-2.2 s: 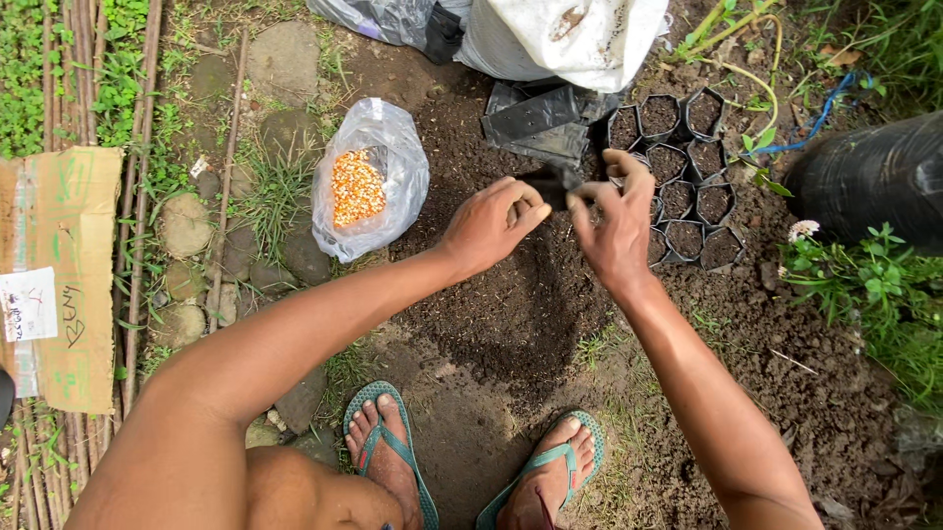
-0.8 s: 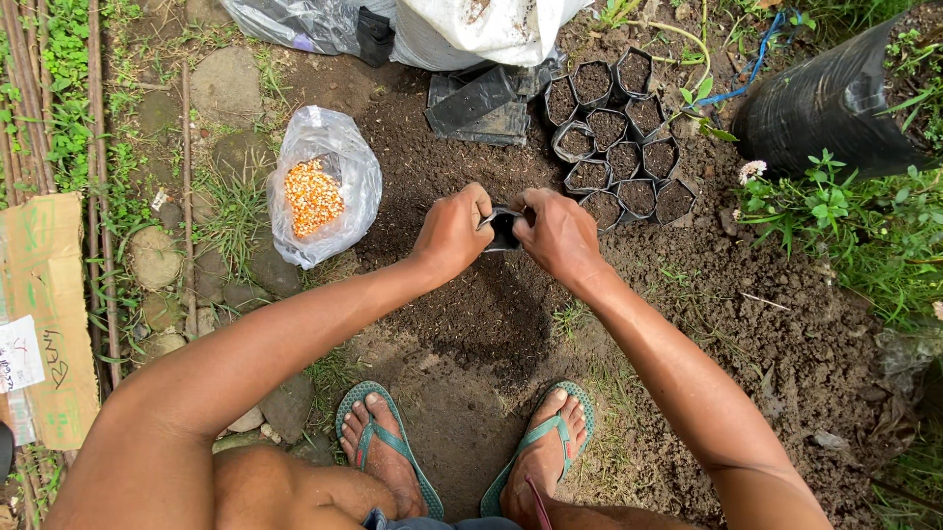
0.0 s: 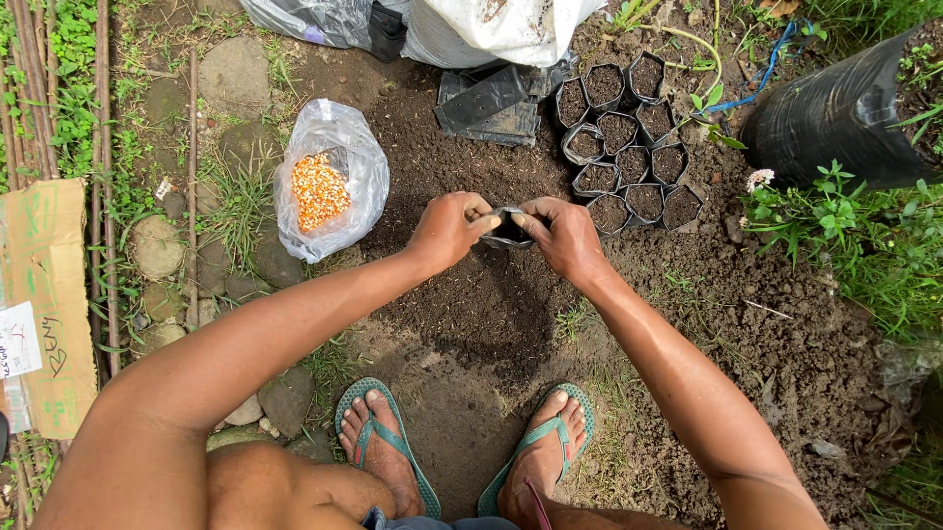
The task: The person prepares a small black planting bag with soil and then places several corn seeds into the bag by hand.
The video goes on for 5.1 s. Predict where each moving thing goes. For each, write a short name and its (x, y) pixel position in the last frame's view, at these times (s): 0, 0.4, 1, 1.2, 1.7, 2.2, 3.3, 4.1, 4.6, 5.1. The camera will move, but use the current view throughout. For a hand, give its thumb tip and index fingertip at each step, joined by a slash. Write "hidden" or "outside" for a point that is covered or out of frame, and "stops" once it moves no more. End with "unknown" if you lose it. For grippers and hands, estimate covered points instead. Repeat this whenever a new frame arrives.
small black planting bag: (507, 228) (509, 232) (507, 223) (512, 216) (501, 203) (511, 206) (521, 216) (517, 249) stops
left hand: (493, 219)/(493, 217) (486, 224)/(491, 225) (482, 213)/(494, 209) (484, 219)/(496, 220) (481, 202)/(494, 196) (500, 188)/(502, 206) (506, 213)/(506, 209) (503, 228)/(500, 224) (518, 222)/(504, 232) (517, 230)/(512, 241)
right hand: (519, 219)/(519, 221) (525, 222)/(521, 229) (533, 208)/(530, 218) (542, 199)/(533, 204) (533, 206)/(522, 207) (551, 201)/(555, 182) (547, 222)/(550, 226) (540, 235)/(545, 239) (543, 210)/(545, 205) (553, 211)/(548, 209)

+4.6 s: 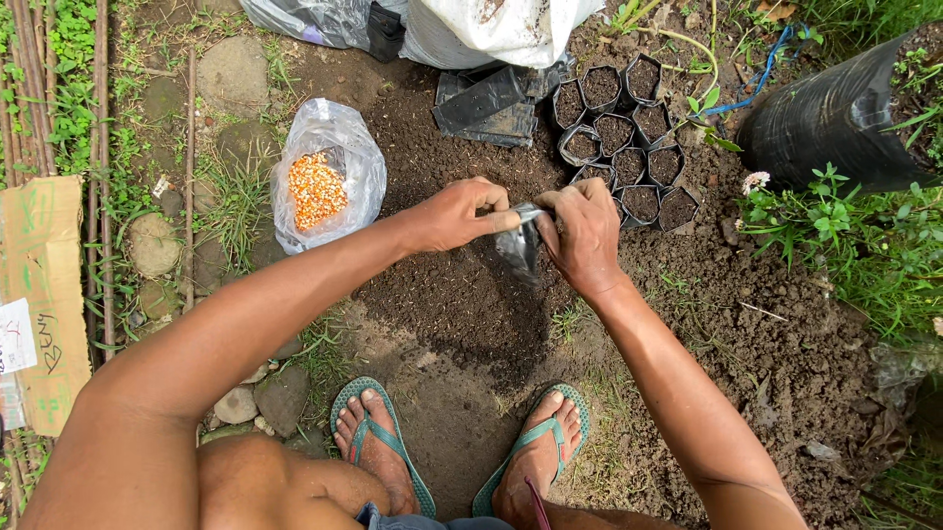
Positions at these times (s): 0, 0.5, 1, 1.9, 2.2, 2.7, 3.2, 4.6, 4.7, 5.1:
small black planting bag: (519, 240) (516, 241) (512, 242) (515, 234) (505, 257) (524, 244) (520, 269) (522, 276) (525, 270) (526, 264)
left hand: (514, 221)/(500, 231) (513, 229)/(508, 240) (519, 214)/(514, 239) (511, 209)/(504, 235) (521, 222)/(511, 244) (506, 214)/(498, 237) (502, 230)/(499, 249) (516, 250)/(504, 259) (516, 252)/(504, 260) (522, 249)/(510, 255)
right hand: (539, 209)/(540, 204) (548, 210)/(544, 207) (548, 217)/(542, 223) (553, 217)/(553, 225) (530, 233)/(531, 236) (555, 227)/(551, 213) (539, 240)/(527, 246) (532, 256)/(539, 252) (536, 244)/(544, 258) (535, 256)/(542, 242)

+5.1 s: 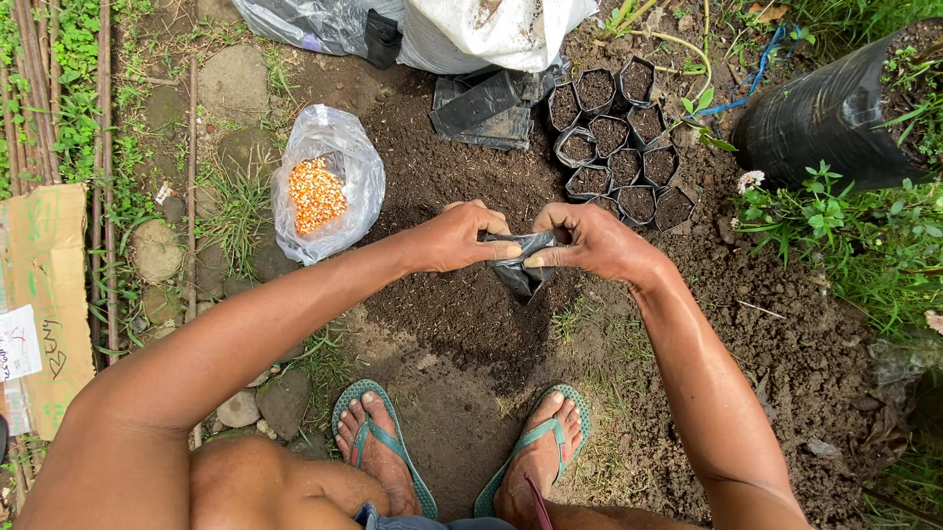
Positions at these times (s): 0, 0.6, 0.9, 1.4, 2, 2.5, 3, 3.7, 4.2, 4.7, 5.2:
small black planting bag: (522, 265) (521, 276) (531, 240) (536, 219) (533, 240) (513, 228) (531, 189) (572, 134) (552, 117) (547, 174) (501, 238)
left hand: (518, 251)/(506, 256) (518, 258)/(516, 259) (520, 219)/(525, 221) (542, 193)/(531, 199) (533, 219)/(528, 223) (507, 238)/(505, 223) (527, 169)/(522, 177) (569, 100)/(551, 122) (544, 74)/(539, 108) (556, 152)/(549, 164) (494, 235)/(490, 225)
right hand: (531, 257)/(538, 243) (529, 253)/(532, 242) (538, 239)/(536, 226) (541, 218)/(547, 208) (542, 220)/(547, 221) (535, 218)/(530, 180) (547, 167)/(545, 148) (379, 274)/(386, 219) (537, 169)/(566, 124) (591, 88)/(543, 121) (515, 215)/(526, 226)

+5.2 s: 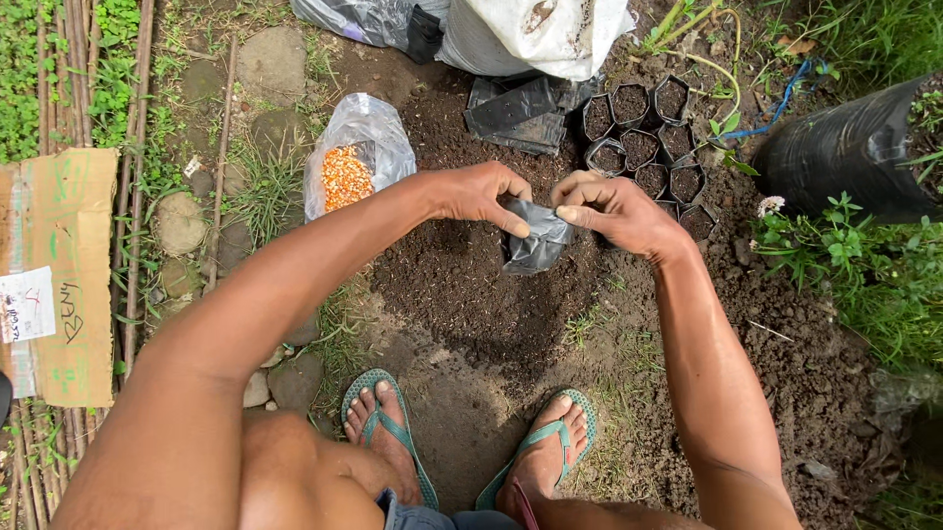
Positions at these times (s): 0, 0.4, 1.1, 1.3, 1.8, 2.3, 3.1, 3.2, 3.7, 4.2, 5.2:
small black planting bag: (536, 237) (529, 265) (514, 274) (509, 271) (510, 263) (512, 294) (519, 285) (518, 280) (509, 277) (505, 267) (483, 260)
left hand: (528, 234)/(523, 224) (525, 259)/(528, 245) (502, 282)/(497, 262) (507, 274)/(505, 260) (511, 266)/(505, 262) (518, 274)/(509, 277) (514, 256)/(510, 269) (512, 250)/(507, 264) (501, 276)/(495, 269) (497, 253)/(489, 238) (461, 258)/(456, 251)
right hand: (557, 216)/(565, 227) (534, 242)/(548, 250) (527, 272)/(535, 268) (521, 273)/(531, 270) (523, 278)/(530, 272) (518, 289)/(529, 282) (524, 295)/(519, 265) (523, 293)/(518, 259) (528, 274)/(528, 267) (524, 295)/(522, 290) (490, 228)/(494, 202)

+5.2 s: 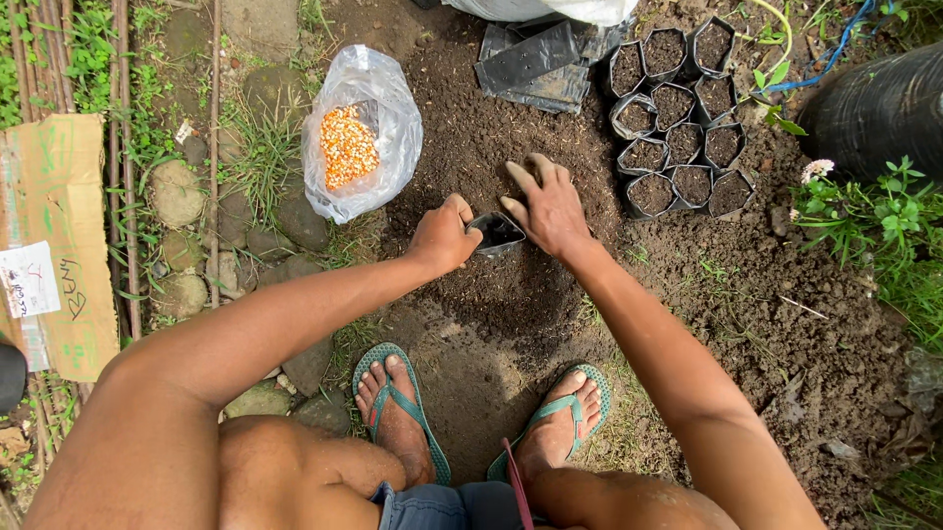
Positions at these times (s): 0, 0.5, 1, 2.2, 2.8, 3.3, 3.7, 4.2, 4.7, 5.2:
small black planting bag: (497, 233) (486, 229) (518, 225) (519, 225) (517, 226) (513, 233) (517, 226) (514, 237) (512, 245) (515, 245)
left hand: (473, 230)/(467, 222) (466, 224)/(461, 211) (497, 226)/(490, 210) (501, 234)/(493, 214) (504, 235)/(496, 215) (495, 232)/(490, 215) (495, 226)/(493, 210) (500, 229)/(495, 216) (509, 235)/(503, 223) (498, 230)/(498, 220)
right hand: (505, 198)/(509, 168) (512, 237)/(515, 217) (572, 204)/(568, 196) (541, 214)/(536, 210) (534, 218)/(527, 213) (536, 254)/(523, 253) (552, 248)/(529, 247) (535, 257)/(519, 264) (534, 267)/(527, 272) (587, 211)/(574, 206)

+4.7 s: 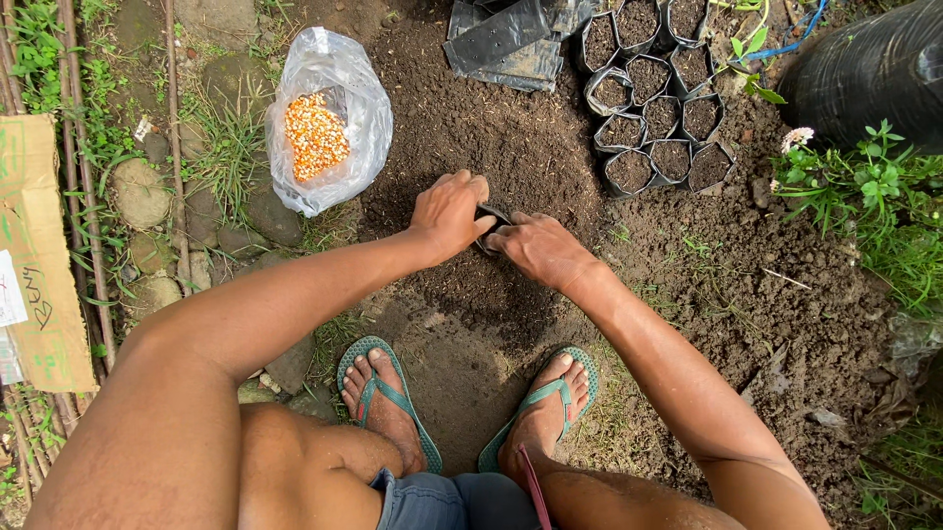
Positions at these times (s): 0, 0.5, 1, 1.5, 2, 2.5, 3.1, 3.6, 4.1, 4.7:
small black planting bag: (489, 230) (494, 230) (494, 227) (494, 227) (499, 224) (498, 220) (496, 217) (495, 210) (500, 215) (501, 218)
left hand: (486, 220)/(479, 207) (475, 215)/(474, 205) (481, 212)/(469, 206) (484, 215)/(470, 205) (488, 208)/(479, 201) (486, 202)/(480, 200) (482, 197)/(478, 197) (487, 201)/(483, 195) (486, 201)/(477, 199) (490, 214)/(473, 203)
right hand: (513, 251)/(506, 257) (562, 191)/(549, 186) (508, 200)/(527, 175) (551, 200)/(552, 194) (518, 222)/(511, 206) (516, 222)/(507, 201) (513, 210)/(506, 202) (509, 214)/(508, 207) (552, 185)/(551, 189) (504, 269)/(516, 251)

